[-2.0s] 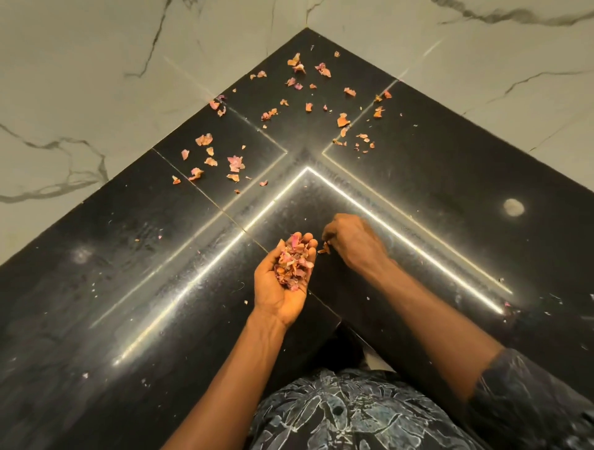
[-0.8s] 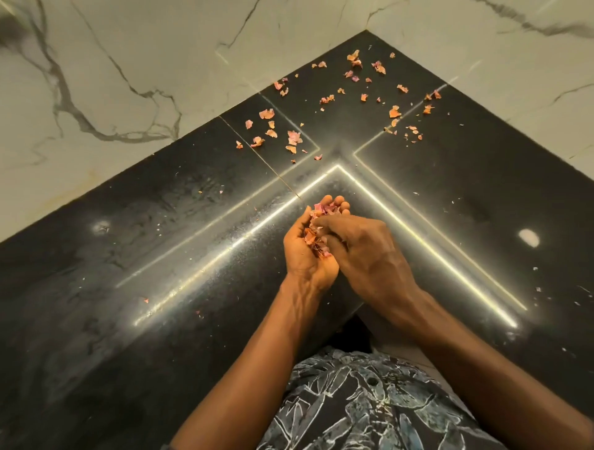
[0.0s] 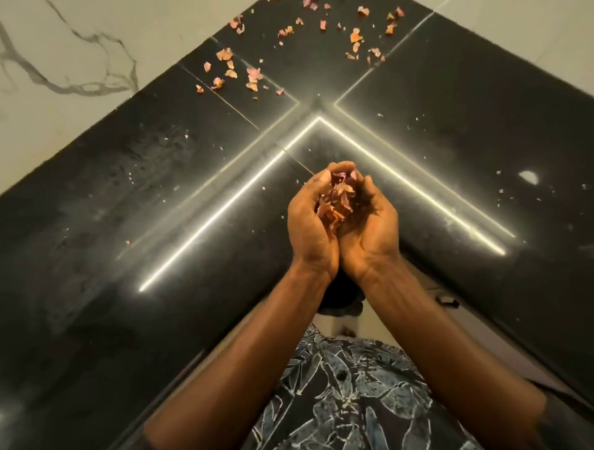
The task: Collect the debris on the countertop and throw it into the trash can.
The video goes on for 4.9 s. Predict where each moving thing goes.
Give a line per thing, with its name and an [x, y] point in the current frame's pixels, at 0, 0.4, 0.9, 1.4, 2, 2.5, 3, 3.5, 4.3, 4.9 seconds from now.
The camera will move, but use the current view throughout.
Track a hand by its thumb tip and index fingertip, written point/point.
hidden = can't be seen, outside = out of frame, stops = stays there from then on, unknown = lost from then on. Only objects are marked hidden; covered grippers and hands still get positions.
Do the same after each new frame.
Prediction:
bunch of onion peels: [337, 199] [361, 310] [342, 306] [333, 287] hidden hidden hidden hidden hidden hidden
left hand: [330, 182]/[348, 173] [352, 294]/[355, 281] [333, 289]/[340, 288] [320, 274]/[328, 275] [317, 274]/[328, 278] [364, 289]/[361, 290] [396, 232]/[384, 209] [388, 173]/[379, 148] [346, 101]/[349, 98] [332, 78]/[343, 83]
right hand: [361, 178]/[339, 168] [370, 291]/[358, 284] [350, 299]/[342, 296] [344, 286]/[341, 287] [356, 291]/[348, 289] [367, 289]/[356, 288] [411, 227]/[409, 206] [408, 174]/[412, 148] [374, 125]/[377, 112] [373, 54]/[372, 61]

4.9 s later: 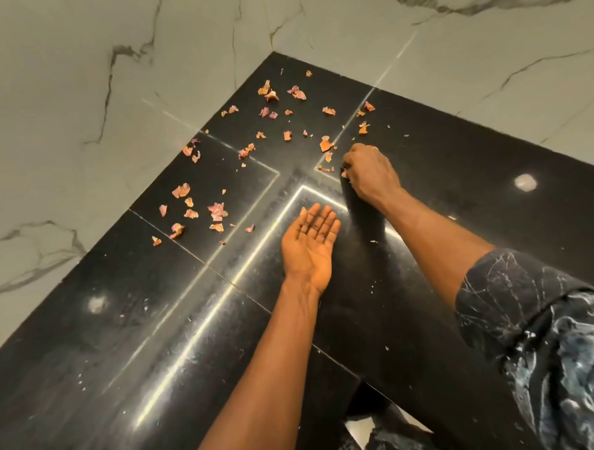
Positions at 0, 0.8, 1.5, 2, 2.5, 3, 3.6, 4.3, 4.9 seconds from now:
bunch of onion peels: hidden hidden [318, 236] [316, 238] [319, 231] [317, 233] [322, 229] [324, 226] [324, 224]
left hand: [308, 216]/[322, 212] [308, 209]/[324, 207] [311, 223]/[324, 213] [308, 225]/[322, 216] [306, 217]/[324, 210] [314, 221]/[328, 212] [321, 210]/[333, 210] [321, 211]/[333, 211] [318, 210]/[334, 206]
right hand: [349, 170]/[349, 175] [349, 193]/[343, 196] [340, 191]/[337, 185] [331, 186]/[319, 179] [347, 187]/[339, 183] [356, 191]/[355, 187] [333, 226]/[324, 222] [332, 161]/[326, 163] [343, 182]/[328, 176]

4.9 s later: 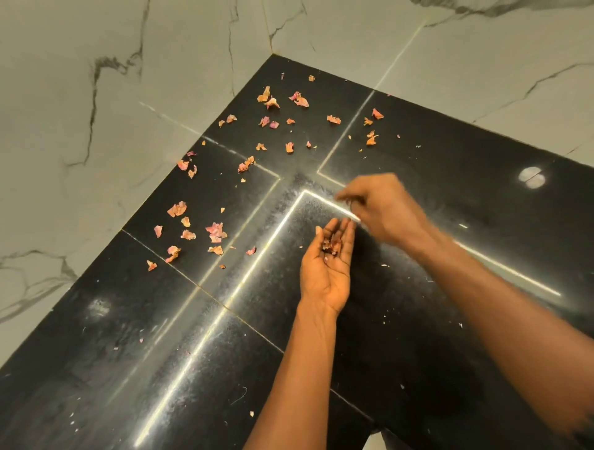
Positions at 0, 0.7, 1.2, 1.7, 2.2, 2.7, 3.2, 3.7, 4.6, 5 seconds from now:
right hand: [353, 201]/[336, 195] [360, 181]/[357, 184] [370, 197]/[357, 188] [353, 202]/[348, 199] [375, 135]/[374, 126] [355, 165]/[346, 167] [365, 187]/[361, 176] [392, 103]/[386, 109] [346, 128]/[335, 133] [343, 142]/[337, 136]

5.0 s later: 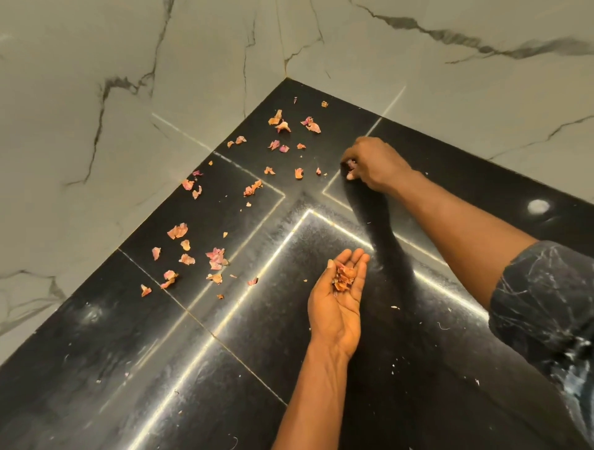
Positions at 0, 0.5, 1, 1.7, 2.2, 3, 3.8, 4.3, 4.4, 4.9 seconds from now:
bunch of onion peels: [343, 276] [341, 277] [313, 301] [259, 335] [262, 336] [237, 357] [235, 347] [227, 358] [221, 363] [228, 366]
left hand: [335, 269]/[352, 262] [331, 265]/[351, 257] [311, 287]/[325, 279] [252, 323]/[267, 308] [251, 317]/[263, 305] [234, 333]/[239, 330] [226, 328]/[237, 317] [218, 337]/[229, 325] [213, 342]/[224, 330] [216, 346]/[229, 332]
right hand: [355, 171]/[348, 165] [357, 220]/[349, 218] [331, 189]/[334, 180] [283, 268]/[271, 265] [345, 218]/[342, 212] [269, 209]/[264, 212] [281, 198]/[284, 189] [227, 202]/[229, 196] [212, 224]/[217, 220] [280, 231]/[278, 227]

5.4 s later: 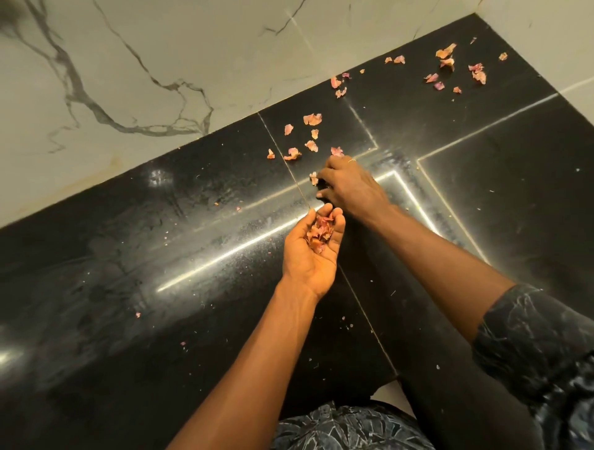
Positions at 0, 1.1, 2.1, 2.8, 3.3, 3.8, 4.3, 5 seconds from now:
bunch of onion peels: [320, 231] [288, 234] [286, 238] [290, 240] [301, 230] [292, 230] [288, 232] [291, 227]
large pink onion peel: [337, 152] [337, 152] [341, 177] hidden hidden hidden hidden hidden
left hand: [318, 213]/[334, 208] [285, 219]/[296, 214] [284, 221]/[295, 216] [286, 224]/[297, 218] [297, 217]/[308, 208] [290, 212]/[299, 204] stops
right hand: [317, 192]/[321, 182] [344, 191]/[340, 188] [347, 181]/[341, 181] [342, 202]/[340, 203] [323, 216]/[309, 217] [332, 160]/[330, 150] [321, 151]/[314, 153] [298, 183]/[282, 180]

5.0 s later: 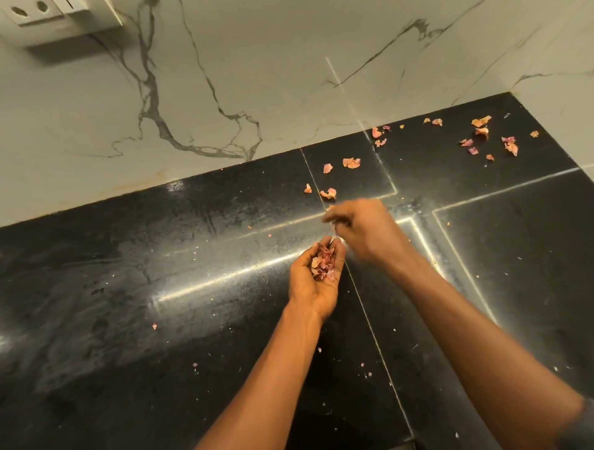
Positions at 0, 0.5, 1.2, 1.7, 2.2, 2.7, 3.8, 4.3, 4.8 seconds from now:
bunch of onion peels: [323, 263] [308, 268] [295, 263] [309, 255] [305, 249] [315, 225] [338, 209] [343, 211] [353, 204]
curled onion peel: [329, 193] [336, 221] hidden hidden hidden hidden hidden hidden hidden
left hand: [321, 246]/[332, 239] [306, 250]/[318, 243] [292, 246]/[304, 240] [304, 237]/[315, 232] [299, 232]/[312, 226] [306, 211]/[318, 204] [335, 194]/[348, 188] [337, 195]/[350, 186] [347, 190]/[361, 184]
right hand: [338, 222]/[323, 217] [347, 219]/[338, 220] [318, 199]/[311, 196] [309, 225]/[307, 225] [343, 201]/[333, 203] [346, 172]/[336, 163] [372, 154]/[368, 149] [383, 142]/[386, 131] [398, 174]/[389, 174]

